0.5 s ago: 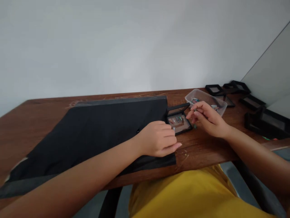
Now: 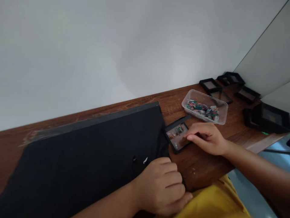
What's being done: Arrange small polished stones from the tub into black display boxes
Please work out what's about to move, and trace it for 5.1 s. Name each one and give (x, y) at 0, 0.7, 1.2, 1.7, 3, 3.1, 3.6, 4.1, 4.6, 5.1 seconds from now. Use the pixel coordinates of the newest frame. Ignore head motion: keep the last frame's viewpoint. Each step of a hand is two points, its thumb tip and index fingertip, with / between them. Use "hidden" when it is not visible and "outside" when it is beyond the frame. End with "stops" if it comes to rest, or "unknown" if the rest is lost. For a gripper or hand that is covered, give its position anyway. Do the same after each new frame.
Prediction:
left hand: (192, 191)/(176, 195) (173, 142)/(170, 152) (178, 157)/(171, 168) (191, 163)/(179, 169) (188, 158)/(178, 165) (187, 158)/(178, 165) (186, 157)/(178, 163) (187, 157)/(178, 164) (183, 152)/(179, 154) (178, 150)/(167, 151)
right hand: (187, 138)/(186, 140) (186, 144)/(186, 146) (184, 136)/(184, 139) (184, 135)/(185, 138) (182, 141)/(181, 143) (182, 140)/(181, 143) (182, 141)/(181, 144) (182, 141)/(181, 144) (182, 138)/(182, 138) (185, 137)/(184, 138)

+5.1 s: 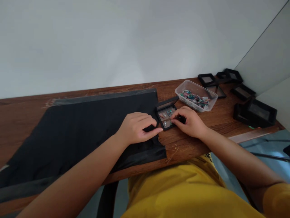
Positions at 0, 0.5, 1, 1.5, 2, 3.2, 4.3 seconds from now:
left hand: (162, 126)/(154, 127) (166, 126)/(162, 124) (166, 125)/(165, 124) (166, 125)/(167, 123) (167, 124)/(165, 123) (165, 123)/(163, 121) (165, 123)/(164, 121)

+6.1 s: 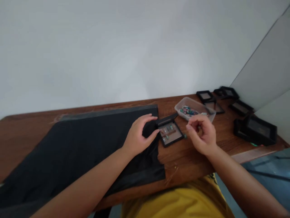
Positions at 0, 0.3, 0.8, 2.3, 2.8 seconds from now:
black hinged display box: (170, 131) (169, 131) (166, 129) (160, 129) (155, 129)
left hand: (156, 128)/(155, 118) (158, 128)/(157, 120) (156, 126)/(157, 124) (148, 121)/(149, 118) (145, 120)/(148, 117)
right hand: (189, 126)/(190, 123) (186, 126)/(187, 123) (186, 125)/(187, 125) (186, 126)/(185, 129) (185, 127)/(184, 131)

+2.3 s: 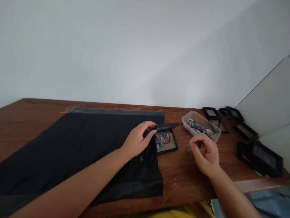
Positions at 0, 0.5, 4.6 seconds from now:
right hand: (192, 141)/(192, 144) (191, 142)/(190, 146) (199, 162)/(199, 159)

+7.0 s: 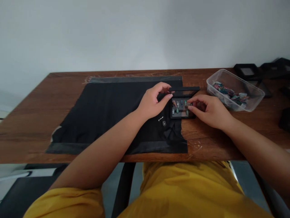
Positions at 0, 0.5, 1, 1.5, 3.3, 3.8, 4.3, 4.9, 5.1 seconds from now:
round green polished stone: (187, 108) (185, 115) stops
right hand: (189, 108)/(186, 106) (189, 115)/(186, 112) (188, 116)/(184, 110) (185, 116)/(182, 111) (189, 110)/(185, 108) (190, 109)/(186, 107) (189, 109)/(185, 108) (185, 116)/(174, 115) (182, 118)/(174, 116)

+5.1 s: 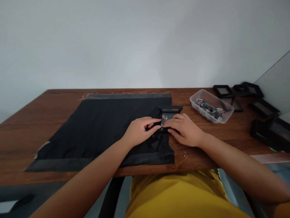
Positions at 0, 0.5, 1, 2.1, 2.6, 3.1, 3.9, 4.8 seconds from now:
dark mottled polished stone: hidden hidden hidden hidden hidden hidden (200, 107) (183, 124)
left hand: (160, 124)/(161, 122) (162, 127)/(161, 124) (164, 126)/(162, 124) (164, 126)/(162, 125) (163, 126)/(161, 125) (162, 126)/(161, 123) (164, 126)/(161, 128) (186, 127)/(185, 119)
right hand: (169, 130)/(162, 128) (169, 132)/(164, 129) (169, 130)/(165, 128) (206, 110)/(201, 105) (204, 110)/(200, 108) (204, 110)/(202, 110) (200, 106)/(208, 104) (185, 124)/(185, 119)

